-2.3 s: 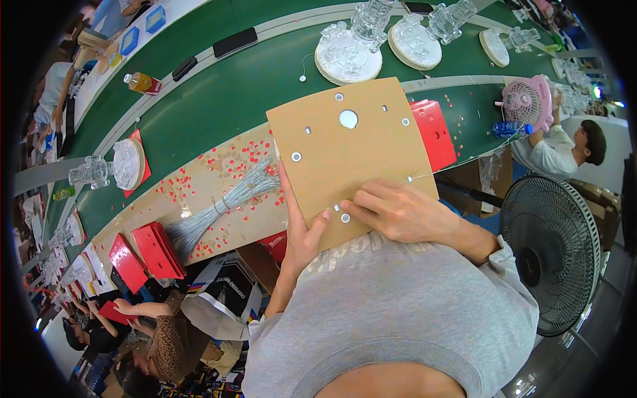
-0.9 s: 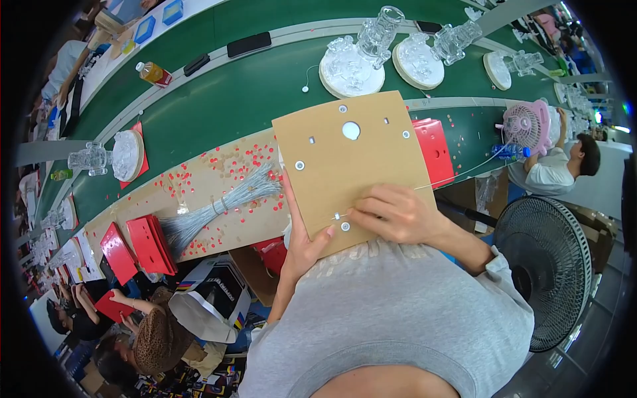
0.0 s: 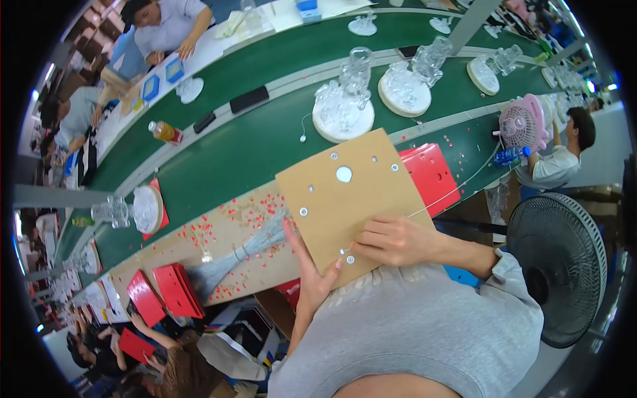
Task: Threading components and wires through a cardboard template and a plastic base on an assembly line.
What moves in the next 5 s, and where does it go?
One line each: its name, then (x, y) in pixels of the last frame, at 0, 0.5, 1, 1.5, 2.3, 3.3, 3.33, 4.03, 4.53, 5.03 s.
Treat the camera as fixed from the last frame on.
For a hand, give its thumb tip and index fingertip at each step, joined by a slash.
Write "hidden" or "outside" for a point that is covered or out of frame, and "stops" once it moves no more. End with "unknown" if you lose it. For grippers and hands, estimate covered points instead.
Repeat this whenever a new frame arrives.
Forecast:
brown cardboard template with holes: (354, 203) (352, 205) (351, 204) (353, 219) (338, 206) (352, 229) (361, 232) (368, 230) stops
thin silver wire tie: (423, 209) (425, 212) (419, 214) (413, 226) (394, 215) (441, 216) (444, 219) (450, 223) stops
left hand: (340, 263)/(289, 221) (326, 253)/(326, 254) (310, 253)/(307, 257) (297, 216)/(299, 222) (308, 247)/(298, 225) (321, 258)/(303, 228) (326, 259)/(323, 229) (387, 243)/(394, 210) (387, 240)/(387, 200) (379, 236)/(384, 197)
right hand: (372, 254)/(357, 244) (364, 258)/(354, 250) (356, 259)/(345, 253) (355, 275)/(352, 269) (340, 264)/(337, 255) (476, 141)/(465, 120) (476, 136)/(465, 115) (414, 184)/(403, 180) (412, 197)/(400, 185) (410, 199)/(397, 186)

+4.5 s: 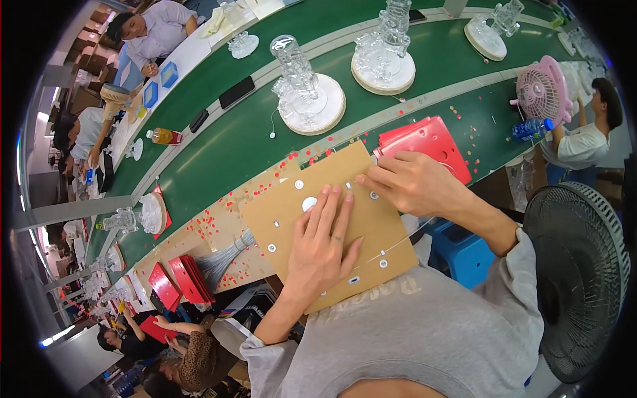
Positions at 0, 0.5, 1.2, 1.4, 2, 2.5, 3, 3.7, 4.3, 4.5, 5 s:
thin silver wire tie: (422, 226) (426, 222) (428, 221) (429, 217) (427, 166) (425, 163) (388, 177) (389, 182) (394, 176) stops
left hand: (355, 239)/(347, 196) (344, 235)/(344, 192) (346, 233)/(346, 191) (346, 236)/(348, 194) (341, 218)/(336, 178) (333, 191)/(333, 188) (278, 199)/(276, 200) (282, 201)/(257, 162) (285, 200)/(261, 166) stops
right hand: (383, 189)/(365, 176) (380, 191)/(363, 177) (380, 191)/(364, 180) (387, 187)/(377, 176) (377, 189)/(375, 181) (367, 211)/(358, 194) (353, 208)/(346, 194) (309, 192)/(285, 188) (326, 201)/(298, 193) (320, 202)/(298, 192) (320, 203)/(302, 193)

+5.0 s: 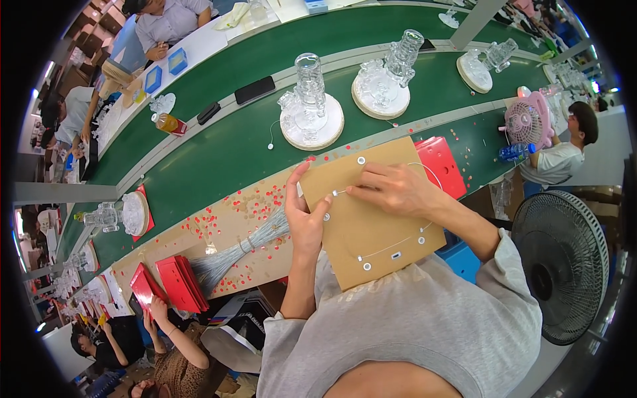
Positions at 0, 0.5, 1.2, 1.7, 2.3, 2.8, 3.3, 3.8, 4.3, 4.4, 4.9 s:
brown cardboard template with holes: (371, 211) (373, 212) (371, 212) (372, 206) (371, 203) (374, 205) (379, 212) (360, 220) (366, 221) (366, 219) (379, 212)
thin silver wire tie: (437, 179) (437, 182) (426, 184) (428, 192) (410, 191) (414, 194) (423, 233) (378, 258) (380, 263) (378, 261) (386, 255)
left hand: (330, 197)/(307, 163) (331, 201)/(307, 161) (332, 197)/(304, 155) (314, 187)/(318, 175) (305, 190)/(307, 191) (307, 179)/(317, 193) (354, 230)/(364, 216) (327, 206)/(324, 186) (335, 195)/(335, 191) (336, 190)/(336, 186) (354, 177)/(354, 168)
right hand: (369, 198)/(354, 188) (364, 201)/(349, 192) (357, 200)/(349, 189) (425, 197)/(427, 182) (411, 208)/(413, 187) (413, 225)/(415, 205) (359, 209)/(342, 173) (370, 188)/(373, 158) (369, 176)/(362, 172) (369, 176)/(363, 172) (371, 174)/(367, 170)

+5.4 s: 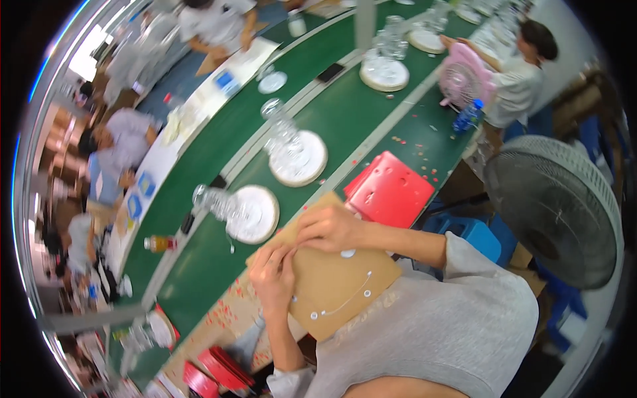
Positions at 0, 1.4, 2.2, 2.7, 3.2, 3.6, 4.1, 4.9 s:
left hand: (290, 251)/(287, 248) (290, 253)/(286, 255) (299, 251)/(290, 250) (281, 256)/(277, 242) (283, 255)/(288, 238) (284, 255)/(284, 241) (286, 262)/(287, 246) (288, 263)/(292, 246)
right hand: (303, 240)/(300, 236) (292, 244)/(298, 242) (290, 245)/(292, 240) (292, 256)/(295, 246) (297, 250)/(297, 244) (295, 248)/(293, 244) (295, 252)/(292, 247) (298, 247)/(298, 235)

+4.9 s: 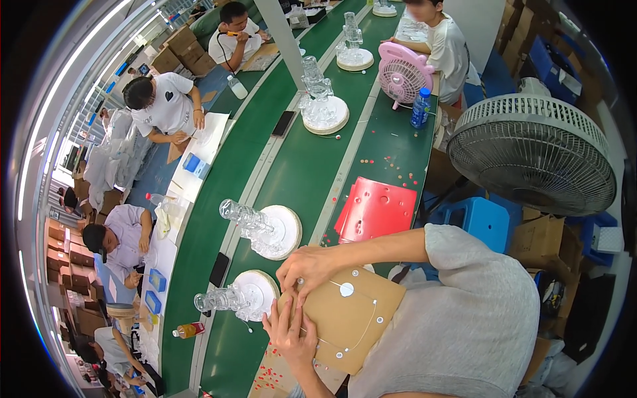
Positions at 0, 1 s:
right hand: (304, 302)/(301, 292) (307, 300)/(288, 286)

